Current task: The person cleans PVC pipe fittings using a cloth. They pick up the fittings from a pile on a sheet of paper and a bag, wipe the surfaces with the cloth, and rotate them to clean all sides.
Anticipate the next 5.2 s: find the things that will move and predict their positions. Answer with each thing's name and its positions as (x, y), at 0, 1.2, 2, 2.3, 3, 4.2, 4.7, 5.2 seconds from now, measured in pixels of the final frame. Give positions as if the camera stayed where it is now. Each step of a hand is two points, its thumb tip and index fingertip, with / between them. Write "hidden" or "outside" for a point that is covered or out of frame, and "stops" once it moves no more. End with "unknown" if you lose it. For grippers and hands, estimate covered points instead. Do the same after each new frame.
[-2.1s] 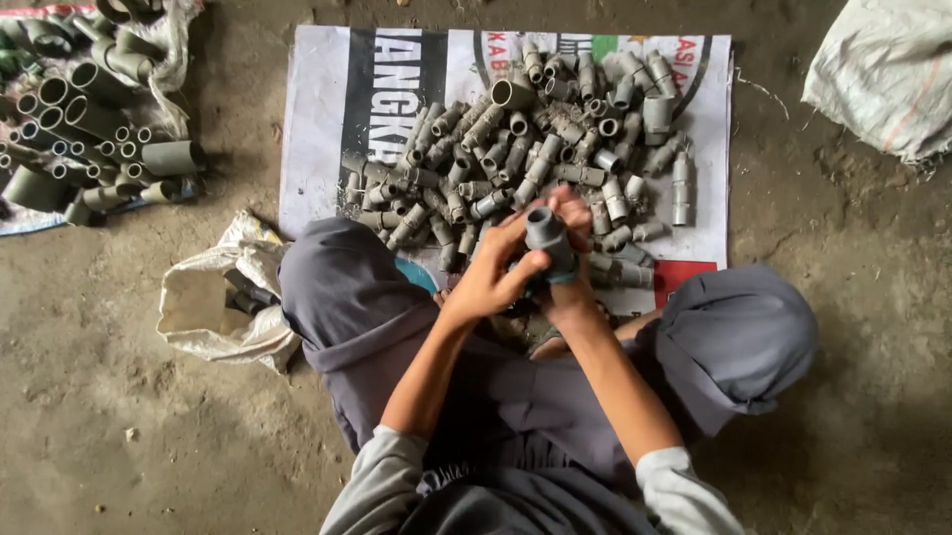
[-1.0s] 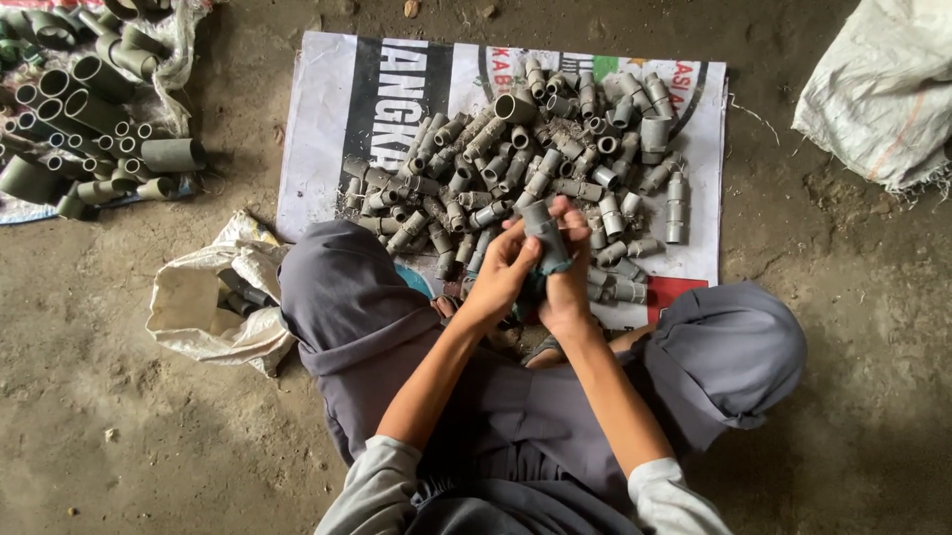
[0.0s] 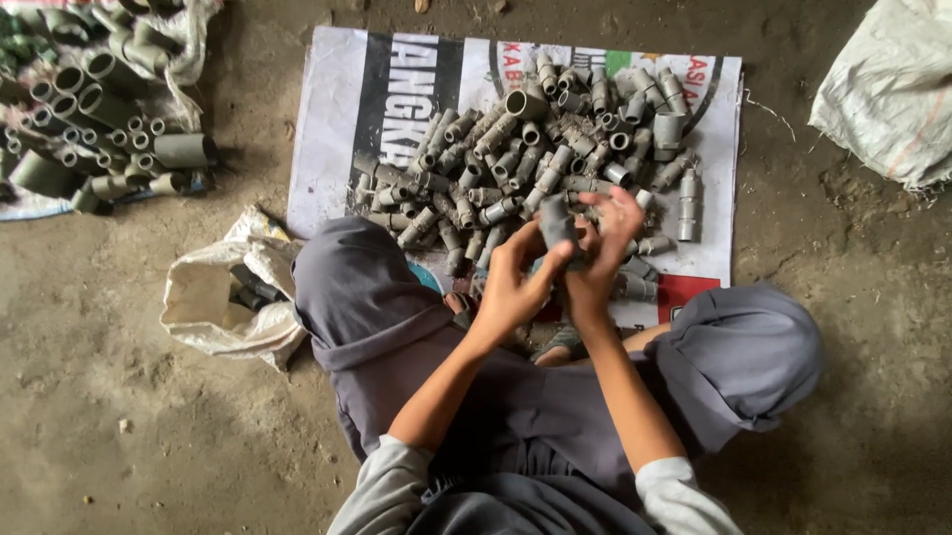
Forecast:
gray PVC reducer fitting: (558, 227) (502, 217) (557, 234) (552, 251) (551, 230) (561, 241) (605, 232) (421, 93)
teal and gray cloth: (574, 260) (562, 288) (578, 271) (606, 264) (611, 263) (588, 272) (634, 253) (805, 300)
left hand: (578, 245)/(574, 220) (497, 235)/(518, 201) (545, 247)/(562, 247) (536, 247)/(555, 247) (532, 228)/(555, 204) (542, 235)/(571, 203) (583, 222)/(615, 198) (430, 94)/(416, 88)
right hand: (550, 236)/(619, 191) (563, 261)/(584, 261) (554, 245)/(585, 268) (589, 234)/(620, 258) (624, 243)/(604, 224) (568, 249)/(569, 229) (640, 216)/(620, 228) (949, 294)/(948, 284)

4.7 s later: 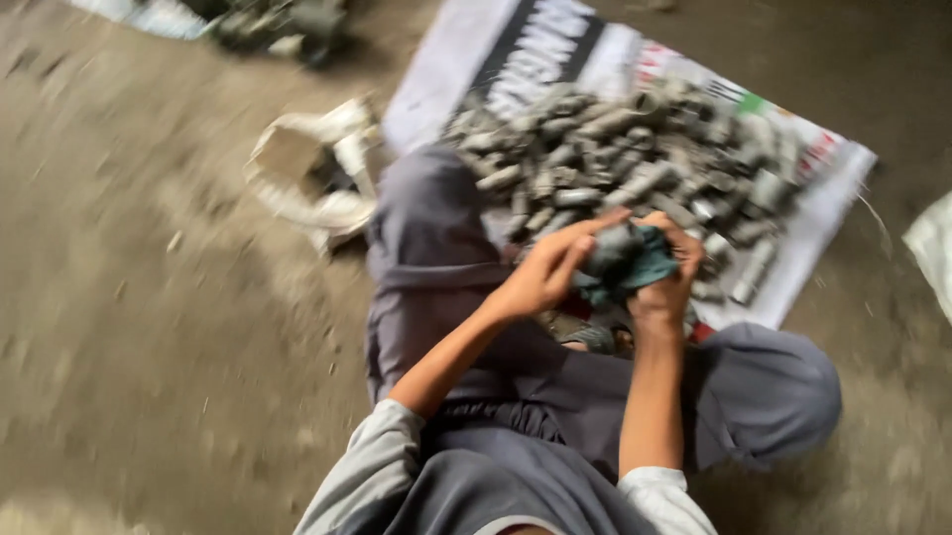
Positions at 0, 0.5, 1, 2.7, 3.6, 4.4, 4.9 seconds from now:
gray PVC reducer fitting: (611, 248) (434, 95) hidden hidden hidden hidden hidden
teal and gray cloth: (640, 265) (808, 305) (763, 264) (854, 211) (723, 239) (568, 329) (565, 271)
light gray threaded PVC adapter: hidden hidden hidden (496, 179) (549, 138) (575, 248) (576, 205)
gray PVC socket fitting: hidden hidden hidden (478, 184) (533, 105) (592, 181) (579, 154)
left hand: (591, 239)/(623, 215) (443, 96)/(429, 89) (472, 185)/(463, 223) (500, 207)/(496, 202) (547, 125)/(538, 105) (589, 200)/(613, 176) (588, 170)/(596, 174)
right hand: (648, 229)/(627, 239) (949, 316)/(949, 307) (898, 277)/(891, 286) outside (833, 180)/(865, 162) (593, 257)/(610, 250) (585, 221)/(588, 215)

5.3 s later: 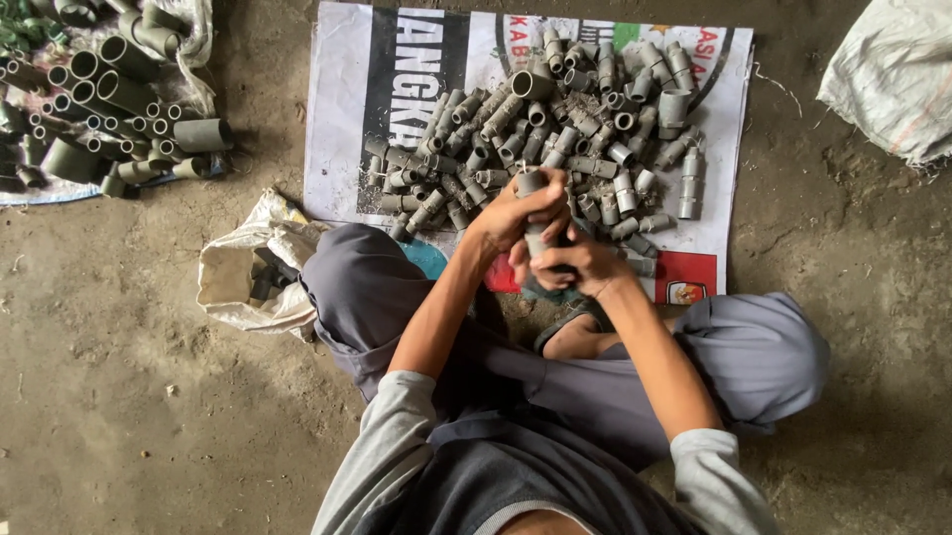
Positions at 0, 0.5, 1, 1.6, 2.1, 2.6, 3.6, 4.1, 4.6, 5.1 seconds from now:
light gray threaded PVC adapter: (538, 238) (546, 223) (545, 219) (543, 253) hidden hidden hidden (572, 189) (639, 195) (609, 179)
gray PVC socket fitting: (531, 190) (536, 177) (538, 176) (549, 198) (574, 230) (574, 235) (528, 94) (566, 124) (493, 40) (493, 158)
left hand: (569, 189)/(554, 203) (580, 179)/(558, 197) (574, 179)/(563, 196) (586, 216)/(560, 222) (626, 259)/(576, 256) (615, 248)/(580, 255) (539, 86)/(539, 87) (610, 112)/(575, 145) (531, 14)/(507, 36) (520, 173)/(483, 155)
right hand: (521, 255)/(545, 251) (511, 232)/(537, 244) (522, 228)/(530, 234) (515, 281)/(527, 287) (524, 261)/(545, 272) (510, 255)/(536, 273) (537, 191)/(546, 189) (541, 199)/(557, 213) (601, 191)/(621, 189) (592, 203)/(604, 193)

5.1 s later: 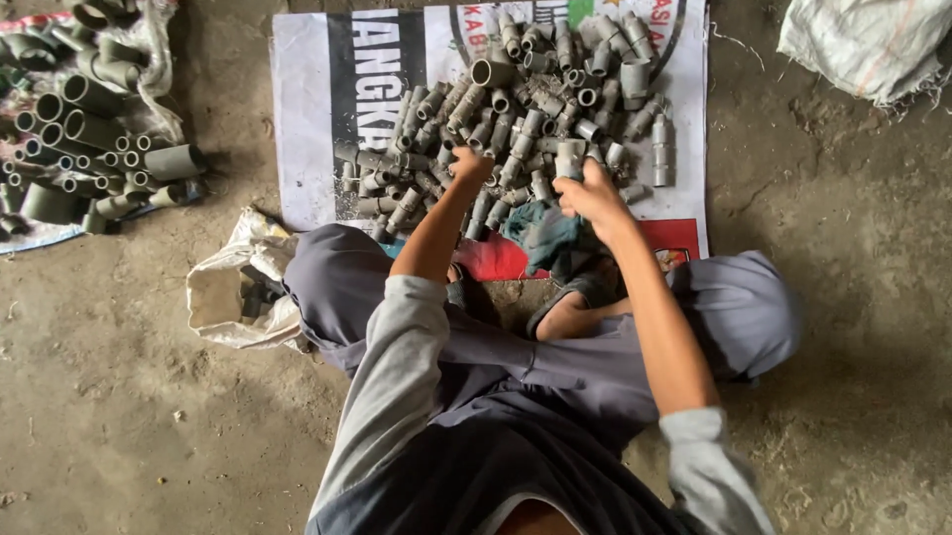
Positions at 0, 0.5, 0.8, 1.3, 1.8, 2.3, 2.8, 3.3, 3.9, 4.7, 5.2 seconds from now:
teal and gray cloth: (544, 233) (544, 233) (544, 233) (544, 233) (533, 243) (526, 249) (531, 270) (521, 271) (515, 264) (521, 262) (540, 255)
light gray threaded PVC adapter: (570, 160) (579, 146) (576, 129) (529, 140) (504, 197) (505, 205) (497, 228) (487, 224) (487, 221) (470, 216) (451, 259)
gray PVC socket fitting: (463, 153) (488, 137) (463, 136) hidden hidden hidden hidden hidden hidden hidden hidden
left hand: (491, 164)/(453, 151) (496, 156)/(500, 141) (491, 140)/(456, 122) (540, 158)/(532, 121) (489, 201)/(499, 165) (496, 233)/(498, 196) (485, 235)/(494, 200) (470, 231)/(490, 201) (484, 241)/(490, 216) (450, 254)/(466, 225) (497, 278)/(453, 232)
right hand: (555, 185)/(567, 174) (568, 149)/(583, 131) (570, 136)/(585, 117) (542, 170)/(561, 157) (518, 216)/(542, 192) (520, 226)/(516, 216) (507, 252)/(506, 246) (515, 258)/(516, 239) (503, 254)/(504, 244) (532, 253)/(547, 237) (555, 274)/(563, 260)

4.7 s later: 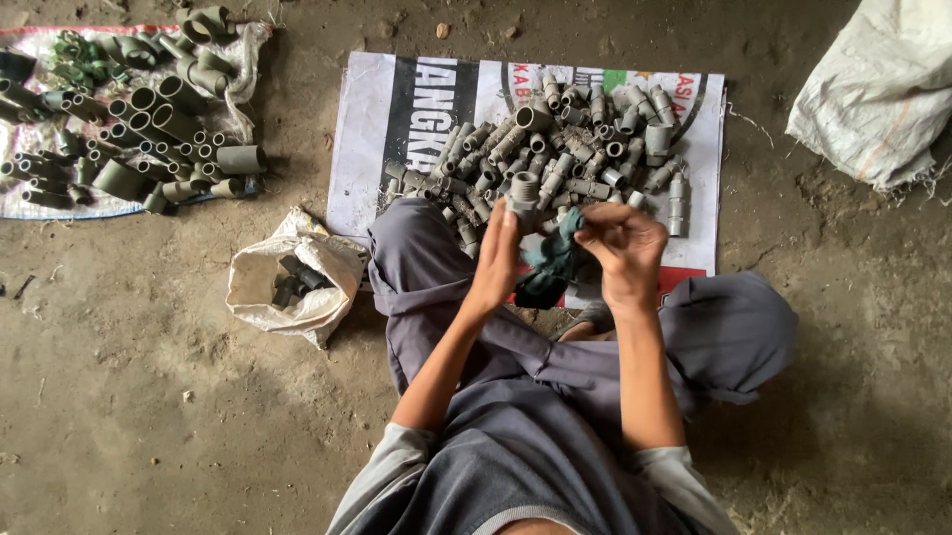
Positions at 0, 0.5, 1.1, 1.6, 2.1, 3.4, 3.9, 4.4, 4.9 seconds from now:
teal and gray cloth: (550, 260) (573, 246) (590, 246) (593, 257) (573, 263) (566, 275) (548, 274) stops
light gray threaded PVC adapter: (522, 195) (514, 207) (500, 241) (530, 252) (497, 235) (533, 221) (542, 206) (545, 204) (553, 198)
left hand: (502, 223)/(515, 205) (549, 229)/(520, 183) (546, 279)/(510, 232) (588, 260)/(555, 253) (552, 217)/(518, 235) (545, 231)/(555, 221) (537, 219)/(536, 191) (545, 223)/(538, 184) (551, 220)/(545, 191)
right hand: (573, 228)/(588, 215) (600, 229)/(607, 219) (641, 199)/(649, 223) (607, 201)/(620, 234) (614, 263)/(584, 252) (583, 243)/(576, 246) (559, 230)/(561, 218) (568, 221)/(564, 216) (566, 217)/(570, 209)

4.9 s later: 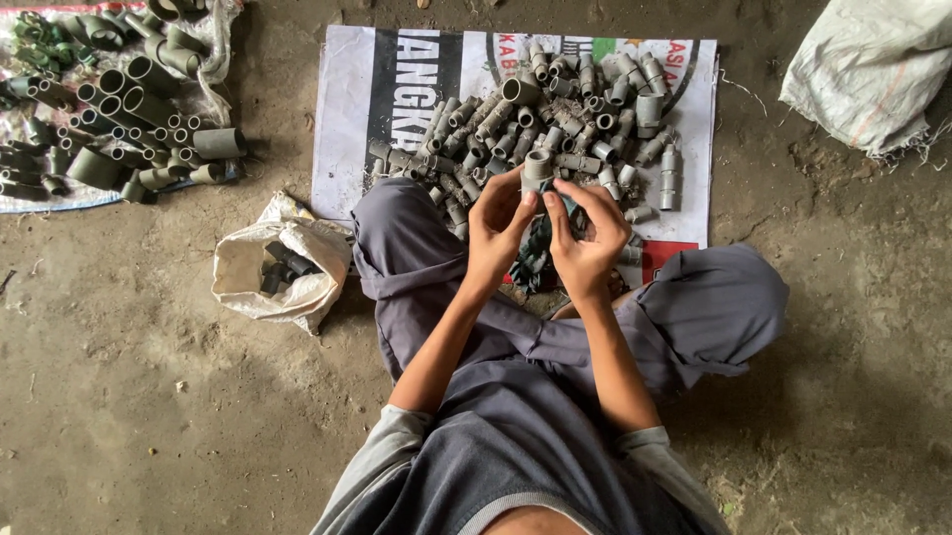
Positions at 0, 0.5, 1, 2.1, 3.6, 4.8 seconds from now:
light gray threaded PVC adapter: (537, 171) (535, 185) (543, 188) (539, 192) stops
left hand: (536, 195)/(529, 164) (533, 197)/(529, 166) (539, 201)/(537, 173) (544, 206)/(535, 175) (533, 200)/(547, 171) (522, 203)/(537, 183)
right hand: (550, 191)/(554, 182) (562, 194)/(559, 185) (563, 196)/(562, 192) (559, 205)/(560, 202) (571, 203)/(572, 199) (557, 205)/(558, 202)

